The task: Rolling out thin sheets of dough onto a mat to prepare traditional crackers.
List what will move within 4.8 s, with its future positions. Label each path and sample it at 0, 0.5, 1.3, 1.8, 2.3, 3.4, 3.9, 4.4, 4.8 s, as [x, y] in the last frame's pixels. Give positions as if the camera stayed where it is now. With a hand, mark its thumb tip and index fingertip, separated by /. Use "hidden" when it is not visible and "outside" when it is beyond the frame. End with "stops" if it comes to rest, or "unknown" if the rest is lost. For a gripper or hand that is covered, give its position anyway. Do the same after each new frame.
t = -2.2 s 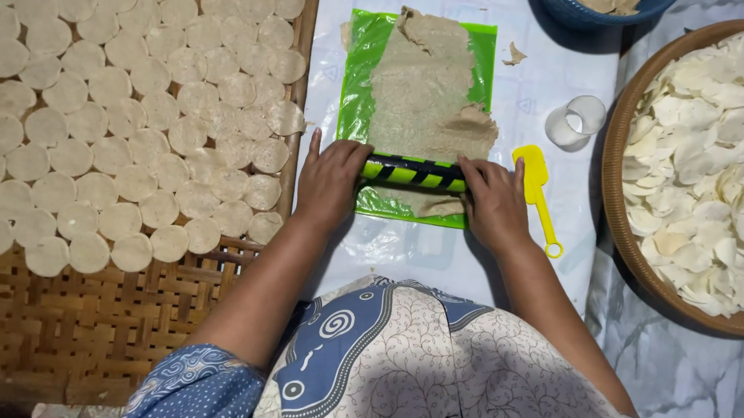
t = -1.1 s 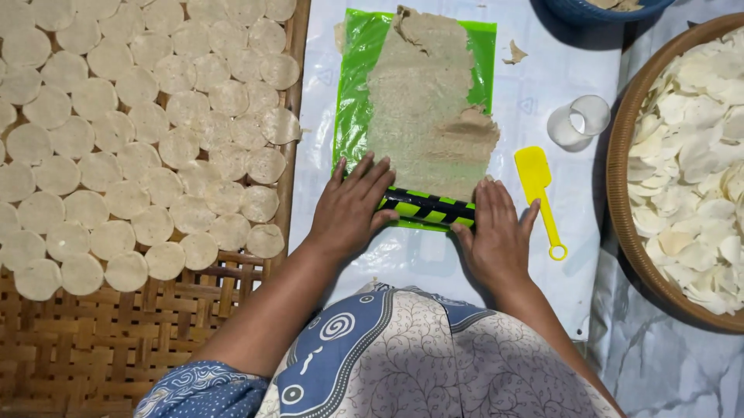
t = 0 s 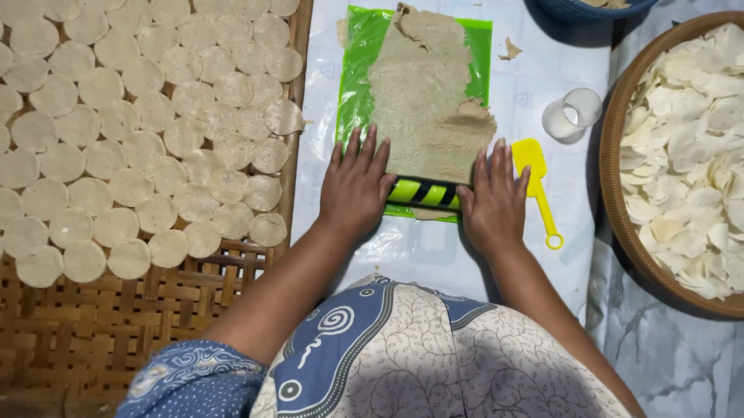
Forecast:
green and black striped rolling pin: [423, 194] [435, 212] [433, 120] [431, 167] [425, 176] [428, 159] [422, 116] [429, 101] [418, 145]
left hand: [392, 173]/[384, 139] [372, 215]/[392, 188] [413, 57]/[395, 18] [401, 162]/[390, 123] [386, 142]/[378, 107] [367, 165]/[379, 137] [392, 93]/[378, 59] [398, 49]/[378, 11] [392, 156]/[380, 114]
right hand: [461, 186]/[484, 151] [478, 244]/[484, 207] [472, 63]/[501, 22] [461, 165]/[486, 129] [467, 143]/[476, 109] [483, 189]/[476, 151] [446, 107]/[481, 65] [457, 61]/[491, 14] [454, 168]/[459, 125]

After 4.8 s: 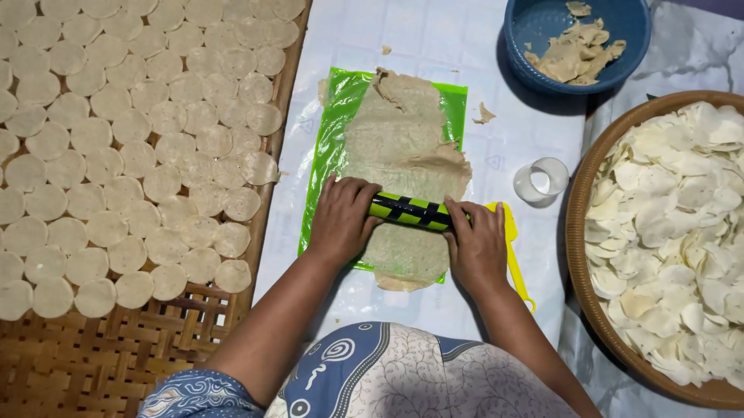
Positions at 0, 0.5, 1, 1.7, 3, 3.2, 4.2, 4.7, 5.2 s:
green and black striped rolling pin: [410, 211] [428, 146] [434, 154] [436, 134] [424, 149] [422, 168] [429, 101] [428, 143] [433, 110]
left hand: [386, 220]/[376, 182] [401, 152]/[403, 116] [403, 168]/[403, 131] [412, 89]/[407, 57] [394, 131]/[389, 94] [386, 176]/[385, 135] [405, 61]/[397, 28] [392, 158]/[388, 116] [407, 102]/[397, 63]
right hand: [444, 235]/[449, 196] [460, 168]/[464, 123] [464, 182]/[466, 138] [466, 101]/[495, 71] [446, 148]/[471, 114] [442, 193]/[466, 154] [455, 79]/[488, 47] [445, 181]/[479, 140] [445, 122]/[482, 82]

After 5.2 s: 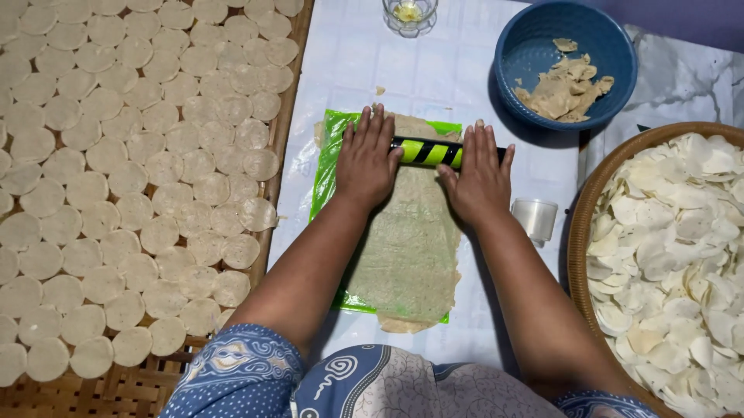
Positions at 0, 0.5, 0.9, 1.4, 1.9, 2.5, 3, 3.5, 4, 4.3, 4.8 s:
green and black striped rolling pin: [427, 153] [425, 166] [415, 236] [416, 242] [418, 253] [418, 236] [419, 270] [418, 268] [419, 302] [417, 250] [418, 210]
left hand: [401, 147]/[389, 112] [388, 163]/[393, 136] [381, 246]/[383, 217] [388, 240]/[381, 204] [388, 257]/[384, 222] [397, 224]/[392, 192] [384, 288]/[384, 250] [393, 235]/[381, 201] [364, 300]/[382, 277] [364, 253]/[380, 229] [399, 188]/[389, 156]
right hand: [438, 164]/[471, 126] [454, 186]/[463, 152] [450, 262]/[453, 231] [431, 252]/[460, 213] [436, 259]/[465, 221] [440, 223]/[469, 192] [440, 285]/[470, 250] [451, 244]/[465, 213] [457, 330]/[454, 289] [455, 274]/[458, 242] [438, 192]/[466, 164]

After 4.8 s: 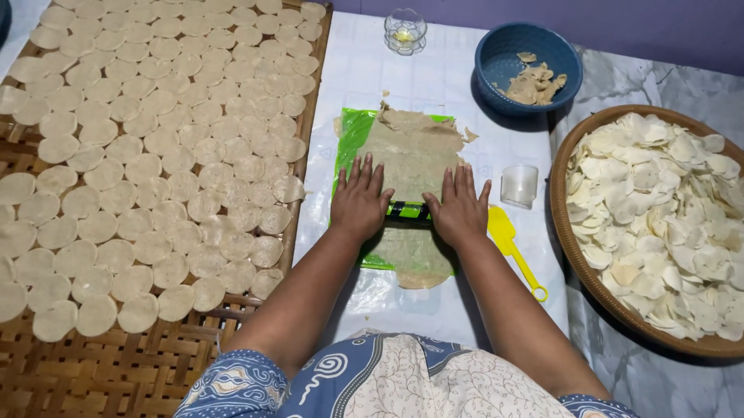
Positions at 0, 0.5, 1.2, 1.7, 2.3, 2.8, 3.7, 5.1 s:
green and black striped rolling pin: [409, 211] [411, 247] [408, 223] [403, 192] [407, 223] [405, 218] [406, 230] [406, 203]
left hand: [391, 191]/[380, 163] [387, 257]/[380, 221] [380, 207]/[373, 173] [387, 169]/[379, 146] [384, 239]/[377, 204] [384, 236]/[377, 200] [383, 261]/[377, 223] [387, 197]/[376, 171]
right hand: [426, 194]/[450, 169] [426, 260]/[454, 224] [418, 240]/[438, 207] [412, 177]/[432, 151] [413, 241]/[439, 204] [411, 237]/[439, 199] [412, 259]/[441, 219] [414, 204]/[442, 173]

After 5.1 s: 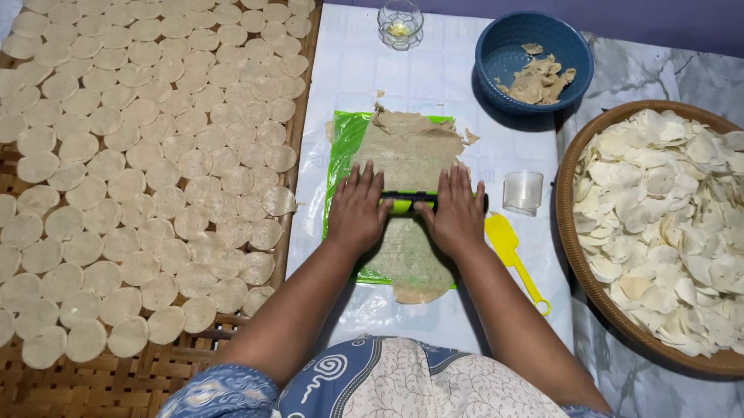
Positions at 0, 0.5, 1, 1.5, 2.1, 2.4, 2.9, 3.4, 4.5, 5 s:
green and black striped rolling pin: [410, 203] [410, 220] [408, 258] [409, 273] [412, 218] [414, 194] [409, 215] [409, 253] [414, 234] [414, 233]
left hand: [390, 197]/[379, 170] [381, 182]/[369, 156] [378, 254]/[370, 223] [351, 275]/[365, 246] [387, 204]/[379, 173] [390, 148]/[377, 120] [384, 197]/[379, 170] [374, 279]/[370, 240] [384, 244]/[374, 208] [382, 243]/[373, 206]
right hand: [418, 203]/[447, 171] [443, 185]/[458, 158] [434, 257]/[457, 223] [458, 285]/[454, 256] [432, 212]/[454, 180] [440, 151]/[460, 127] [434, 199]/[450, 172] [430, 283]/[456, 241] [432, 250]/[461, 213] [430, 250]/[461, 213]

